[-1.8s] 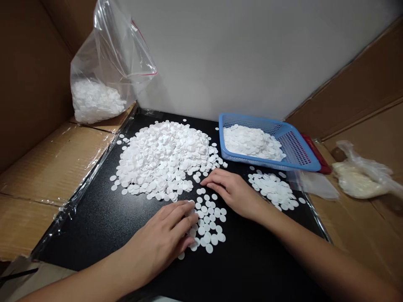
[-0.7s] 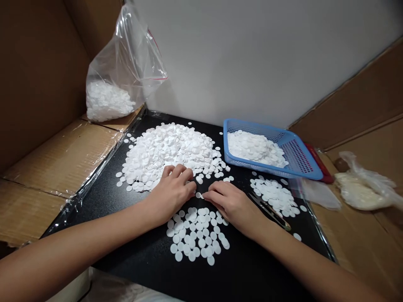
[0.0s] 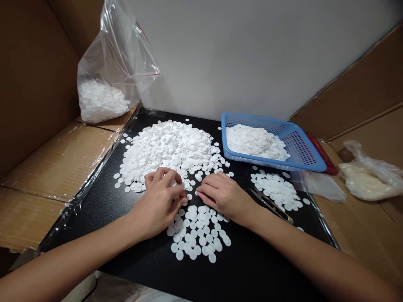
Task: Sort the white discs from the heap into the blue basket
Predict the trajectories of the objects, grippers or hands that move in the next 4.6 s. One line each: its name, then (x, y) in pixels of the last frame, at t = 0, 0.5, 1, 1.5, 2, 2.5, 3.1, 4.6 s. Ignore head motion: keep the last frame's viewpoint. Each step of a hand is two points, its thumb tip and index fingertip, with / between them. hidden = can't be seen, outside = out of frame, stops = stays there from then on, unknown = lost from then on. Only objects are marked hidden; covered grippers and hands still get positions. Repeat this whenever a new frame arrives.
left hand: (185, 196)/(183, 201) (186, 191)/(185, 196) (188, 195)/(190, 199) (159, 192)/(162, 195) (173, 197)/(175, 197) (176, 195)/(175, 197) (176, 190)/(177, 194) (184, 188)/(189, 181)
right hand: (199, 192)/(199, 195) (210, 186)/(210, 193) (211, 189)/(206, 191) (200, 191)/(197, 194) (195, 188)/(193, 193) (191, 188)/(190, 192) (208, 199)/(208, 204) (200, 194)/(200, 197)

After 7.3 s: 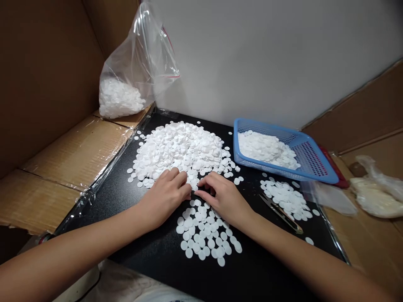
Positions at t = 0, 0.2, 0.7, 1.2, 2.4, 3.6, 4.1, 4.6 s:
metal thread snips: (281, 213) (281, 213) (281, 213) (281, 213) (281, 213) (277, 196) (296, 187) (288, 195)
left hand: (188, 193)/(185, 194) (189, 196)/(186, 197) (185, 185)/(187, 186) (188, 181)/(188, 185) (193, 187)/(191, 192) (274, 190)/(280, 188) (271, 187)/(277, 187) (282, 191)/(280, 196)
right hand: (198, 191)/(199, 190) (198, 190)/(202, 195) (214, 176)/(210, 183) (197, 187)/(196, 189) (213, 191)/(207, 191) (278, 203)/(279, 199) (297, 196)/(284, 174) (288, 199)/(274, 179)

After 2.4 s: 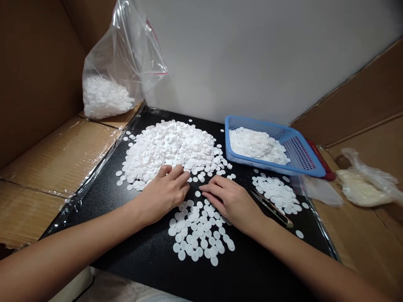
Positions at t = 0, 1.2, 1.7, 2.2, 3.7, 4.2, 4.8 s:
metal thread snips: (272, 209) (265, 194) (276, 187) (267, 194) (266, 194) (255, 190) (267, 206)
left hand: (185, 189)/(183, 194) (264, 189)/(270, 186) (262, 185)/(267, 185) (271, 190)/(270, 194) (281, 196)/(275, 197) (286, 196)/(278, 197) (183, 222)/(184, 229)
right hand: (205, 192)/(199, 192) (269, 200)/(270, 196) (286, 194)/(273, 172) (278, 197)/(264, 178) (287, 198)/(268, 181) (262, 192)/(254, 181) (233, 204)/(222, 197)

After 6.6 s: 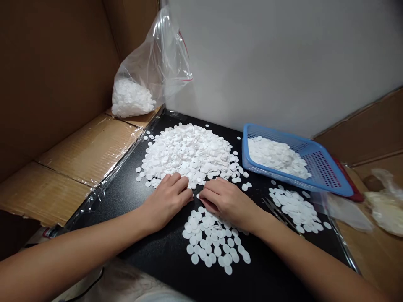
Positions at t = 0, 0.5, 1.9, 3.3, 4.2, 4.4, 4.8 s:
left hand: (192, 198)/(188, 200) (188, 193)/(186, 191) (197, 189)/(199, 190) (200, 184)/(198, 188) (197, 186)/(194, 189) (194, 187)/(194, 191) (186, 170)/(189, 171)
right hand: (202, 197)/(203, 203) (197, 188)/(197, 194) (213, 189)/(210, 192) (217, 188)/(217, 193) (202, 190)/(202, 192) (208, 189)/(208, 194) (210, 191)/(204, 191)

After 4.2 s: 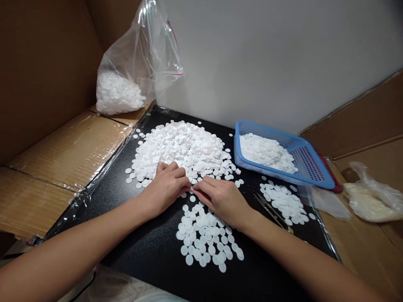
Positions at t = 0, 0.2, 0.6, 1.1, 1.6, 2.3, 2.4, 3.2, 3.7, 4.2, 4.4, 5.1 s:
left hand: (190, 187)/(187, 190) (187, 187)/(187, 191) (179, 170)/(181, 172) (178, 183)/(180, 184) (183, 191)/(180, 191) (183, 192)/(181, 198) (180, 197)/(181, 202) (170, 200)/(169, 200) (179, 206)/(179, 211) (167, 196)/(166, 201) (169, 200)/(165, 199) (171, 196)/(166, 203)
right hand: (196, 190)/(196, 192) (201, 189)/(201, 194) (203, 191)/(198, 192) (205, 189)/(207, 193) (272, 193)/(275, 205) (224, 185)/(211, 185) (221, 185)/(213, 185) (189, 194)/(189, 197) (192, 190)/(192, 192) (196, 200)/(196, 203) (187, 200)/(189, 201) (205, 188)/(207, 195)

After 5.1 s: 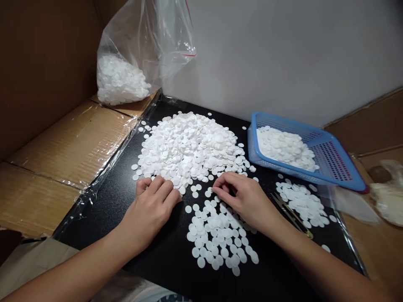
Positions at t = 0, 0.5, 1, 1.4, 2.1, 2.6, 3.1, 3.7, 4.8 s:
bunch of white discs: (219, 236) (219, 236) (219, 236) (219, 236) (219, 237) (230, 229) (220, 222) (220, 209) hidden
left hand: (180, 195)/(175, 202) (193, 203)/(193, 207) (190, 189)/(194, 192) (193, 197)/(201, 186) (221, 269)/(226, 205) (228, 225)/(231, 198) (237, 200)/(239, 199) (233, 179)/(237, 192) (211, 212)/(226, 204)
right hand: (217, 185)/(219, 193) (243, 196)/(238, 201) (239, 199)/(232, 200) (229, 212)/(218, 194) (208, 275)/(228, 206) (222, 271)/(245, 207) (201, 239)/(201, 196) (192, 214)/(193, 212) (233, 225)/(229, 203)

